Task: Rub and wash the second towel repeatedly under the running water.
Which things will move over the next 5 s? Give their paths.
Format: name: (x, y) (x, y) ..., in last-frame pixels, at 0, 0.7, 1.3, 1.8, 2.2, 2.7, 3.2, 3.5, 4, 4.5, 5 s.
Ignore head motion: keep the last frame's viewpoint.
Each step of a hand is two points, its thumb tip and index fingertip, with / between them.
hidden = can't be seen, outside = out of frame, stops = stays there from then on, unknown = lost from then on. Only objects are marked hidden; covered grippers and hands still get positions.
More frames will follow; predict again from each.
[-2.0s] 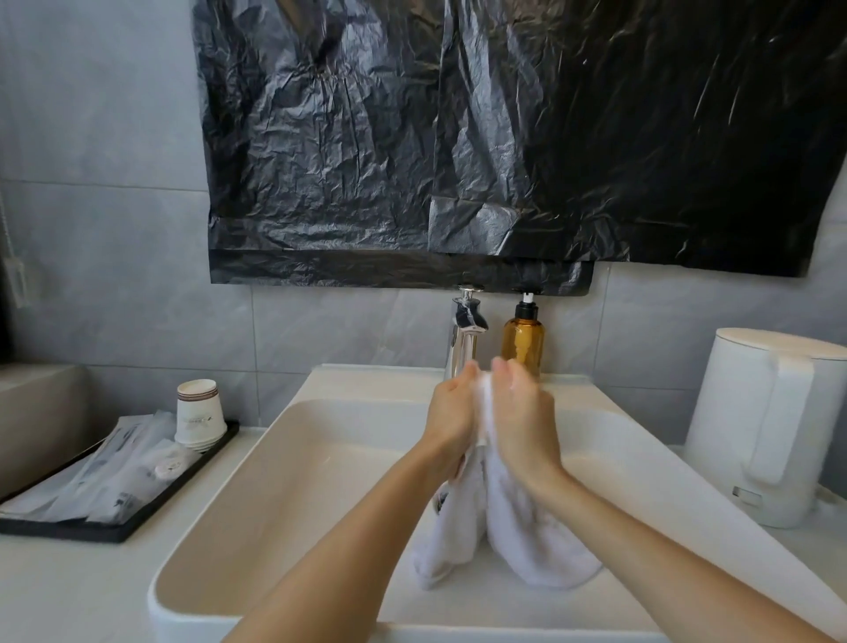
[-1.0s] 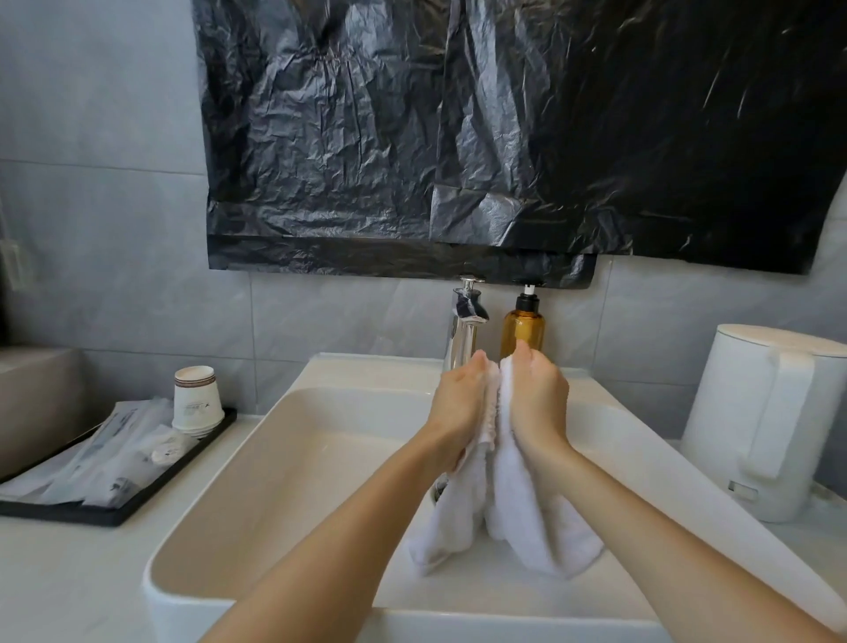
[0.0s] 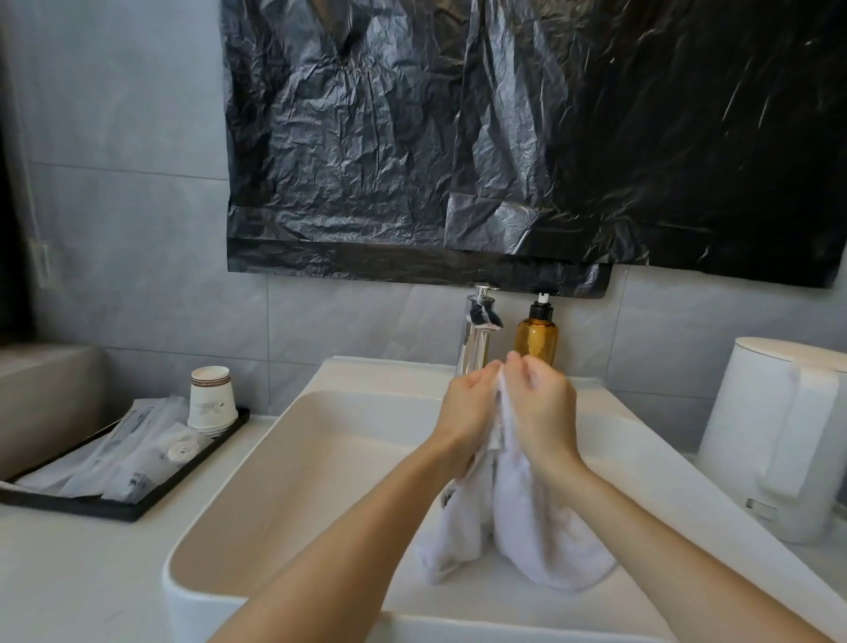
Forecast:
white towel: (508, 497) (509, 497) (493, 504) (508, 497) (493, 507) (506, 498) (506, 478) (511, 476) (478, 456) (493, 478) (477, 493)
left hand: (506, 368)/(520, 392) (501, 365)/(508, 395) (482, 374)/(493, 397) (492, 371)/(505, 396) (483, 371)/(493, 393) (496, 366)/(516, 390) (445, 379)/(436, 383) (510, 355)/(494, 395) (378, 316)/(381, 357) (470, 352)/(480, 393) (455, 356)/(472, 395)
right hand: (518, 355)/(523, 394) (524, 352)/(521, 390) (494, 363)/(499, 404) (519, 348)/(519, 389) (486, 369)/(498, 410) (519, 350)/(521, 392) (522, 344)/(542, 391) (523, 339)/(536, 386) (485, 407)/(507, 435) (499, 359)/(501, 398) (486, 372)/(474, 403)

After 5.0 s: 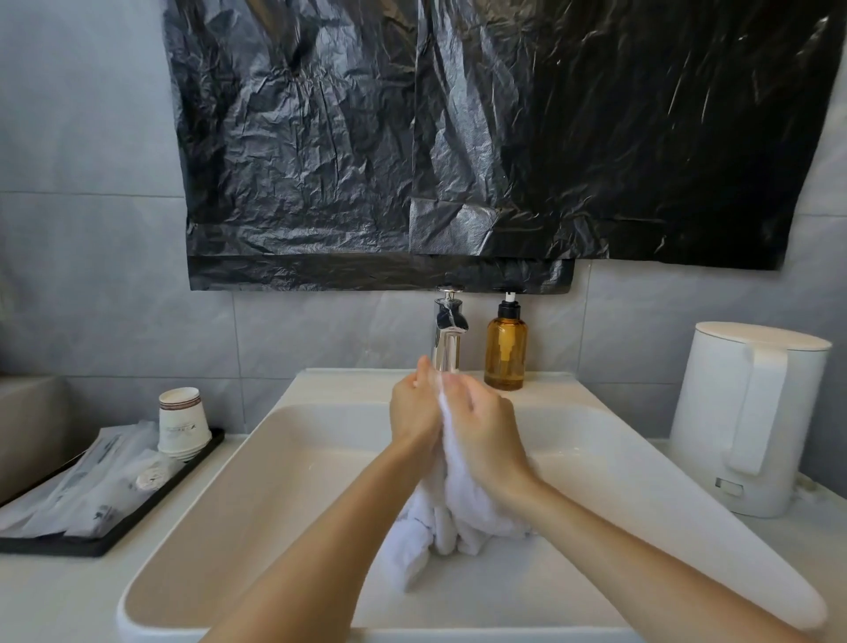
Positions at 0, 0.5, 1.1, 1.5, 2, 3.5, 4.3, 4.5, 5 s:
white towel: (453, 493) (454, 494) (457, 495) (477, 458) (462, 485) (472, 488) (459, 488) (463, 475) (457, 475)
left hand: (425, 358)/(444, 396) (445, 368)/(465, 397) (456, 368)/(475, 391) (490, 376)/(464, 390) (465, 362)/(477, 384) (469, 369)/(481, 389) (455, 376)/(468, 387) (435, 380)/(428, 377) (419, 331)/(419, 368)
right hand: (454, 372)/(443, 404) (453, 360)/(454, 396) (462, 367)/(473, 408) (542, 326)/(532, 366) (464, 359)/(476, 395) (489, 347)/(489, 385) (455, 369)/(471, 401) (480, 346)/(500, 386) (449, 381)/(458, 439)

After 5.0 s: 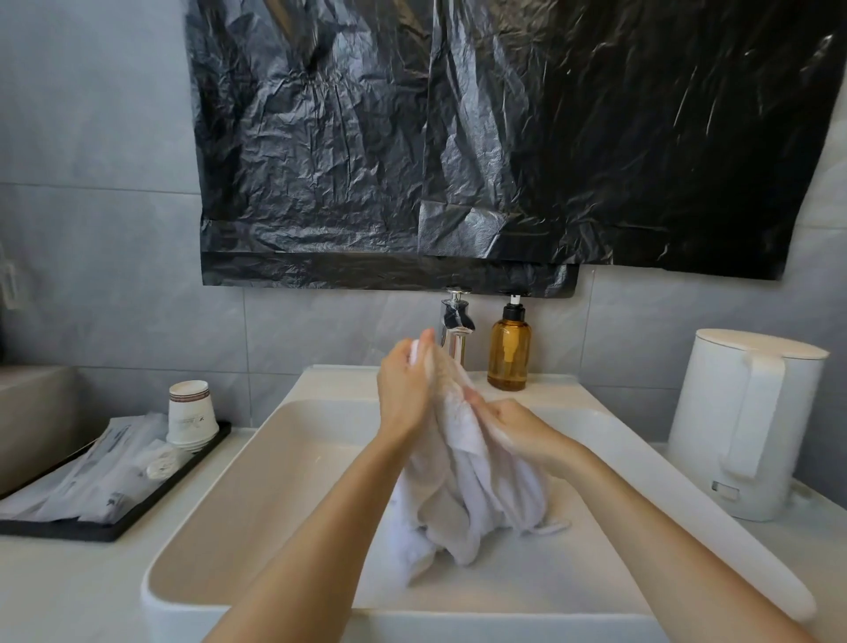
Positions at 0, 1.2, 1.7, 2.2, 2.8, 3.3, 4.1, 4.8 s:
white towel: (461, 471) (464, 491) (466, 487) (468, 490) (465, 489) (455, 491) (457, 495) (472, 477)
left hand: (428, 330)/(427, 366) (437, 360)/(454, 397) (457, 367)/(468, 393) (449, 362)/(466, 393) (446, 360)/(469, 391) (438, 365)/(455, 395) (440, 361)/(462, 391) (456, 357)/(479, 384)
right hand: (456, 380)/(462, 437) (453, 371)/(467, 404) (485, 351)/(485, 387) (478, 352)/(475, 387) (471, 354)/(478, 390) (452, 369)/(461, 407) (456, 370)/(467, 406) (491, 346)/(492, 382)

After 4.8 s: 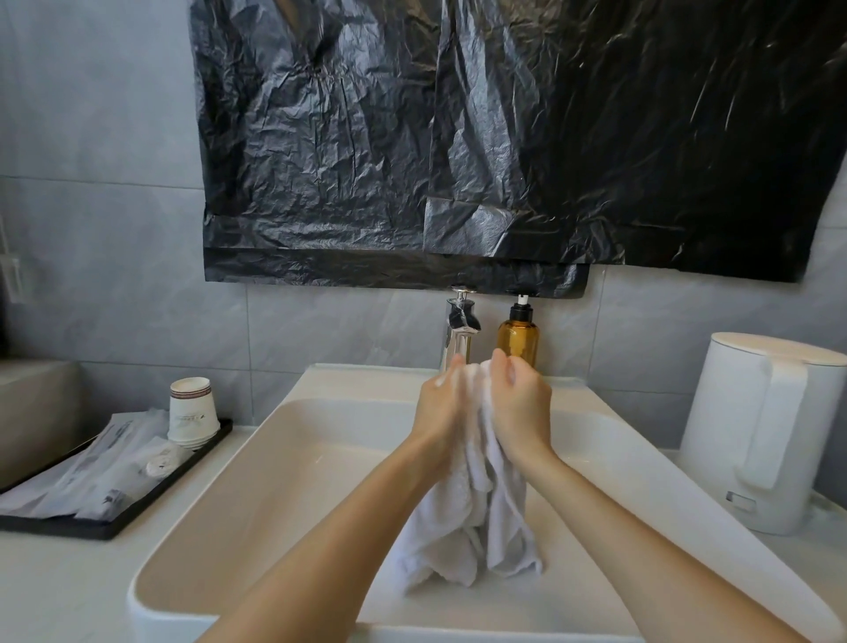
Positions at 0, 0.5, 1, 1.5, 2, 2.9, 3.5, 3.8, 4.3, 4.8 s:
white towel: (474, 484) (469, 489) (460, 471) (465, 495) (463, 503) (468, 476) (455, 438) (468, 489) (462, 500) (474, 495)
left hand: (460, 359)/(483, 388) (458, 354)/(479, 388) (457, 333)/(444, 361) (451, 359)/(467, 400) (445, 360)/(464, 396) (461, 352)/(451, 386) (397, 340)/(397, 376) (469, 378)/(482, 404) (461, 385)/(467, 402) (465, 363)/(486, 389)
right hand: (495, 348)/(497, 385) (479, 362)/(492, 400) (462, 382)/(486, 429) (475, 354)/(480, 376) (472, 364)/(478, 383) (497, 350)/(502, 384) (536, 335)/(526, 373) (492, 350)/(485, 392) (463, 364)/(476, 407) (500, 348)/(497, 389)

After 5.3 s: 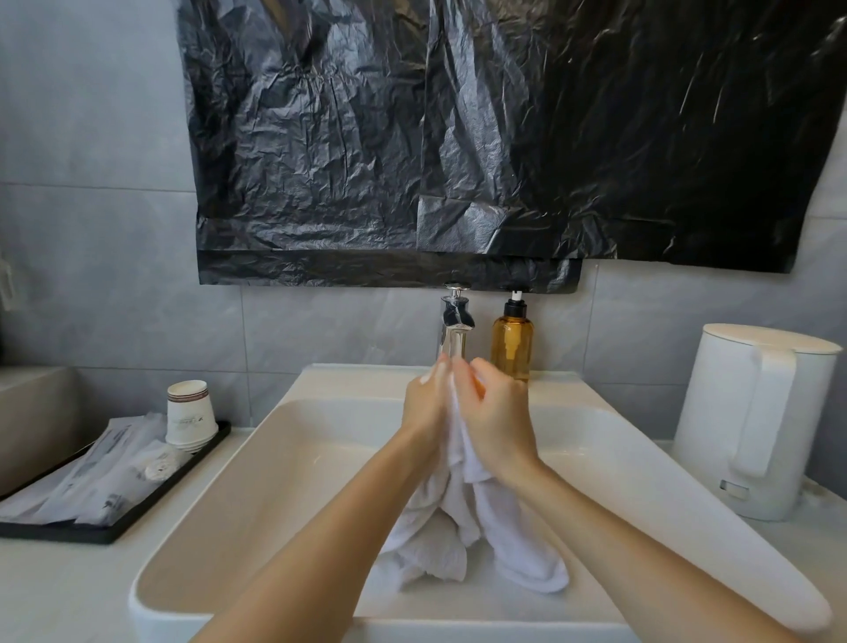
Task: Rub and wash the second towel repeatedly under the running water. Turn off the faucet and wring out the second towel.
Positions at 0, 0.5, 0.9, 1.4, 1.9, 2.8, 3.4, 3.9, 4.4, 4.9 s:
white towel: (461, 493) (469, 489) (459, 494) (459, 487) (498, 436) (454, 474) (452, 474) (453, 473) (486, 445) (470, 472)
left hand: (450, 364)/(466, 386) (460, 364)/(474, 387) (455, 368)/(462, 386) (453, 346)/(463, 378) (507, 445)/(481, 432) (442, 396)/(438, 376) (441, 400)/(441, 379) (445, 395)/(457, 370) (476, 391)/(472, 418) (430, 367)/(447, 379)
right hand: (461, 358)/(475, 399) (486, 345)/(486, 388) (460, 348)/(471, 393) (478, 364)/(476, 366) (544, 320)/(540, 338) (445, 291)/(457, 271) (454, 264)/(448, 264) (456, 357)/(445, 374) (535, 305)/(531, 325) (456, 347)/(452, 370)

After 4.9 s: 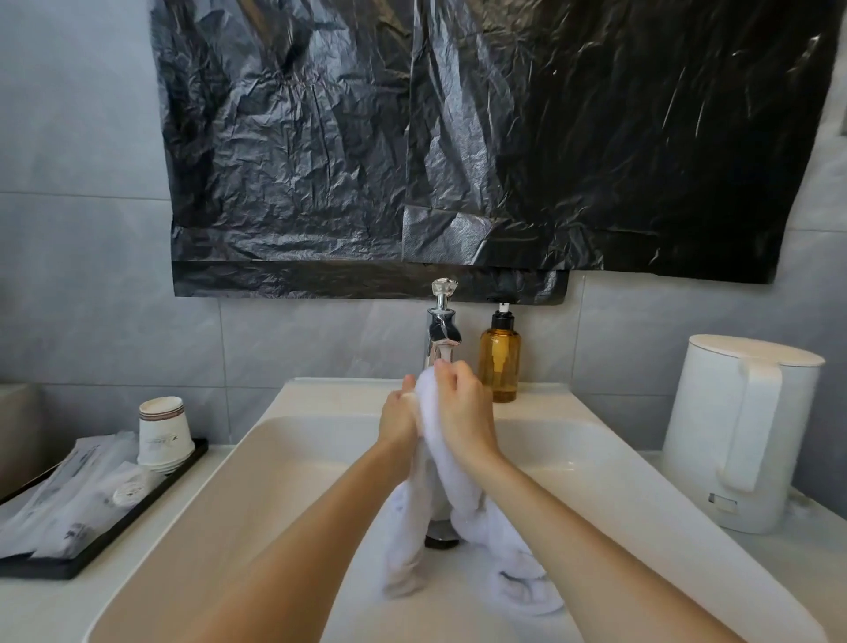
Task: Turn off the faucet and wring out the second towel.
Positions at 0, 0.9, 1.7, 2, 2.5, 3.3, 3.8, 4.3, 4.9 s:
white towel: (457, 491) (469, 465) (471, 462) (460, 479) (462, 492) (453, 501) (460, 477) (461, 497) (454, 479)
left hand: (415, 381)/(433, 394) (442, 430)/(403, 439) (431, 418)/(423, 439) (418, 380)/(429, 391) (435, 382)/(445, 407) (432, 365)/(442, 387) (410, 370)/(408, 398) (441, 366)/(455, 393) (387, 354)/(396, 381)
right hand: (442, 361)/(438, 385) (539, 337)/(528, 362) (497, 333)/(508, 356) (455, 349)/(462, 374) (475, 361)/(474, 387) (443, 353)/(441, 377) (471, 347)/(482, 383) (446, 359)/(438, 386) (446, 383)/(458, 416)

